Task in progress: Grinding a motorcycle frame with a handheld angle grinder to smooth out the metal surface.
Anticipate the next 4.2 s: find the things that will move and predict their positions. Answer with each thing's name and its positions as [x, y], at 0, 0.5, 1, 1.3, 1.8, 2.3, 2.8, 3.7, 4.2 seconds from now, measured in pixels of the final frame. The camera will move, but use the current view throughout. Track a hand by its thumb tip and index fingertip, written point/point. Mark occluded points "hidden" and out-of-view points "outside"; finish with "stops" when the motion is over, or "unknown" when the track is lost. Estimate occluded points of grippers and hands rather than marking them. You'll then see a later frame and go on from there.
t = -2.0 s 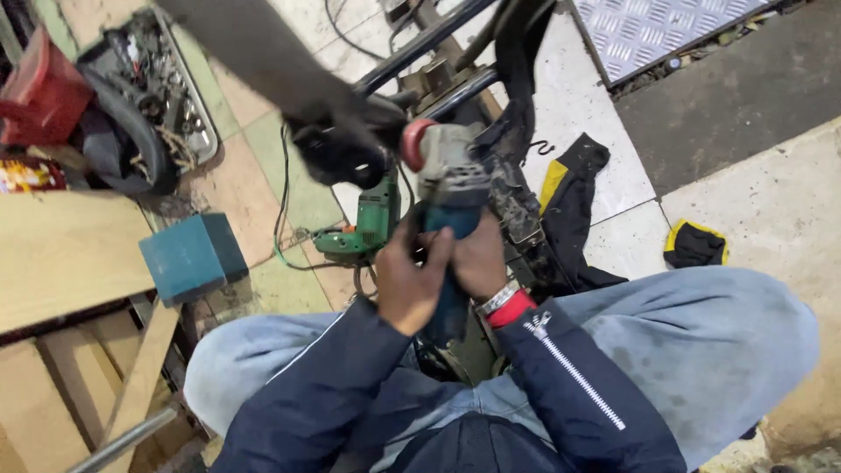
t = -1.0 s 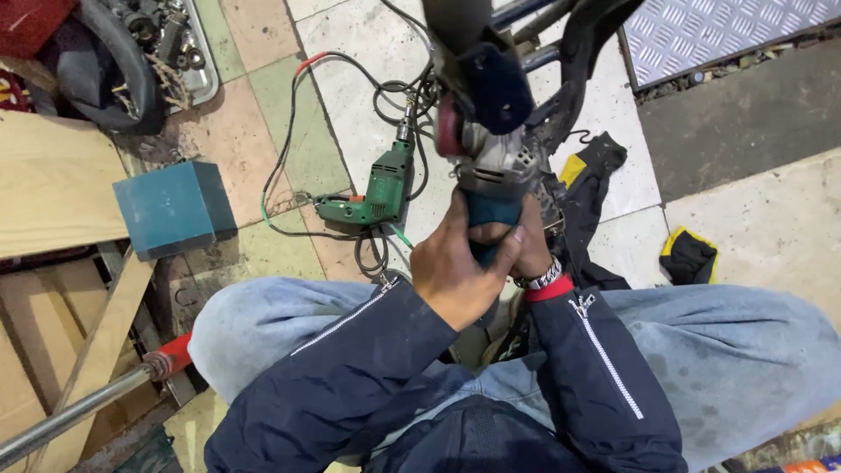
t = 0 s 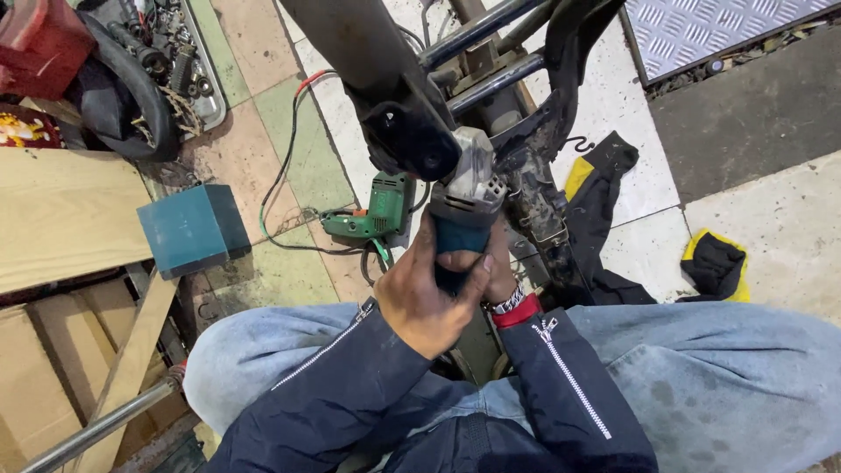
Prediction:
right hand: [445, 253]/[447, 207] [447, 252]/[450, 213] [448, 257]/[452, 219] [444, 260]/[448, 223] [439, 263]/[445, 211] [433, 270]/[443, 212] [436, 241]/[459, 217] [446, 248]/[456, 224] [444, 247]/[458, 219]

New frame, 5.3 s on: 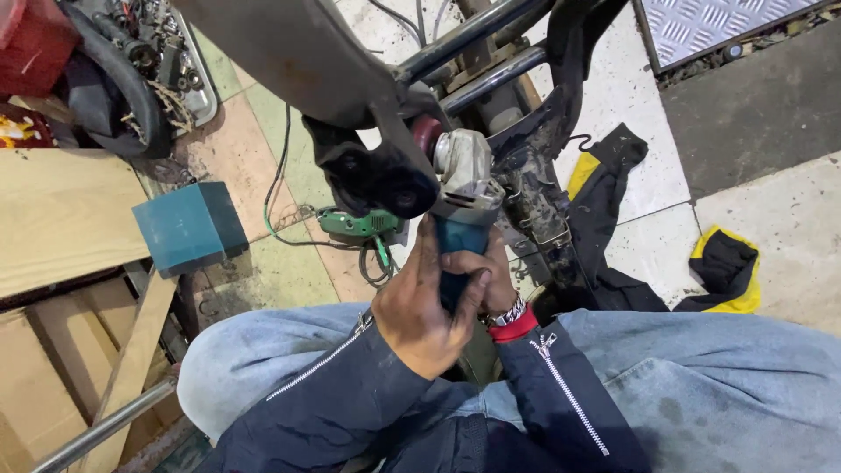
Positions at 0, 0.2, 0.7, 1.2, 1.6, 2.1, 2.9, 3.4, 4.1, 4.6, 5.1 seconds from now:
left hand: [483, 276]/[427, 219] [484, 279]/[426, 221] [492, 276]/[437, 214] [487, 267]/[429, 209] [483, 242]/[447, 205] [495, 254]/[436, 209] [482, 258]/[429, 207] [490, 263]/[433, 209] [491, 266]/[430, 210] [491, 268]/[439, 215] [491, 274]/[425, 212]
right hand: [441, 257]/[444, 224] [439, 263]/[446, 222] [434, 258]/[446, 226] [437, 259]/[453, 232] [434, 247]/[459, 226] [447, 254]/[455, 217] [441, 270]/[444, 244] [444, 256]/[451, 234] [441, 258]/[452, 233] [438, 255]/[452, 230] [453, 264]/[448, 237]

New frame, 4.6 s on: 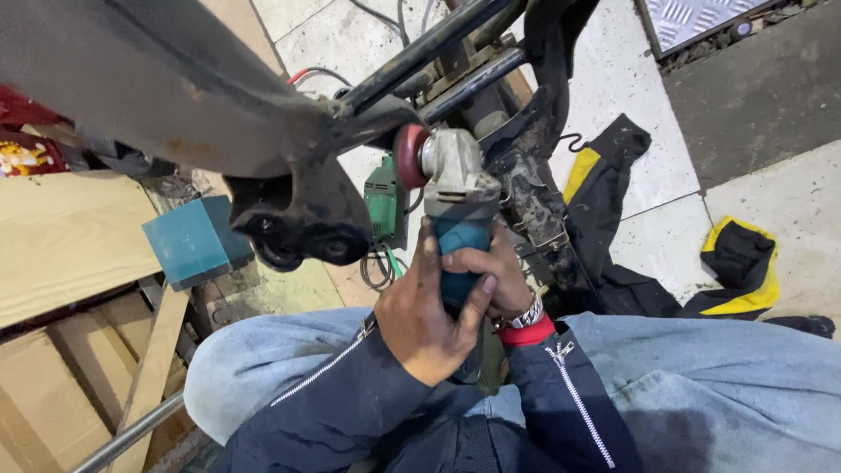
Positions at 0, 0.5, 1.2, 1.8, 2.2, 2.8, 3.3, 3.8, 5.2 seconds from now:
left hand: [487, 276]/[432, 221] [486, 282]/[415, 221] [489, 247]/[446, 204] [481, 238]/[436, 201] [482, 234]/[438, 198] [483, 238]/[440, 204] [491, 219]/[451, 184] [495, 214]/[448, 178] [483, 227]/[415, 185]
right hand: [434, 259]/[450, 232] [451, 268]/[446, 238] [446, 246]/[474, 228] [446, 237]/[466, 227] [448, 240]/[474, 224] [461, 228]/[481, 210] [471, 211]/[481, 194] [474, 203]/[486, 187] [422, 229]/[451, 189]

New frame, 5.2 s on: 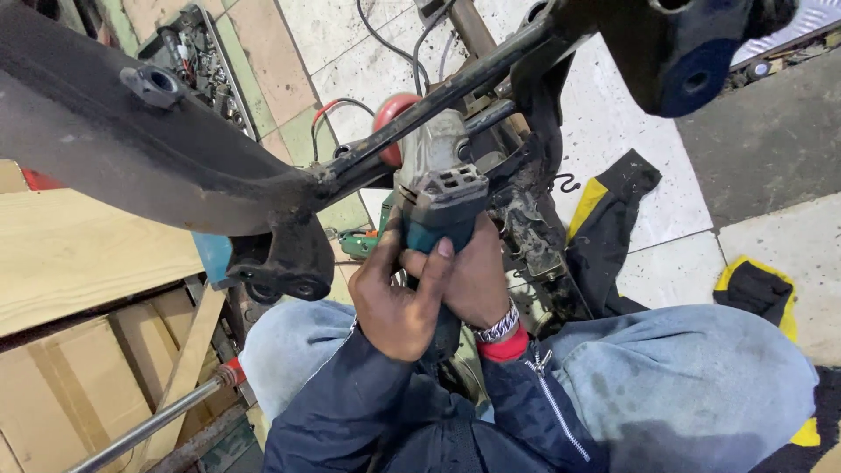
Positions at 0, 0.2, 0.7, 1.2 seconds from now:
left hand: [451, 245]/[398, 209] [444, 262]/[388, 224] [448, 280]/[376, 234] [436, 324]/[362, 278]
right hand: [407, 247]/[436, 212] [401, 257]/[430, 220] [386, 273]/[404, 245] [387, 326]/[389, 283]

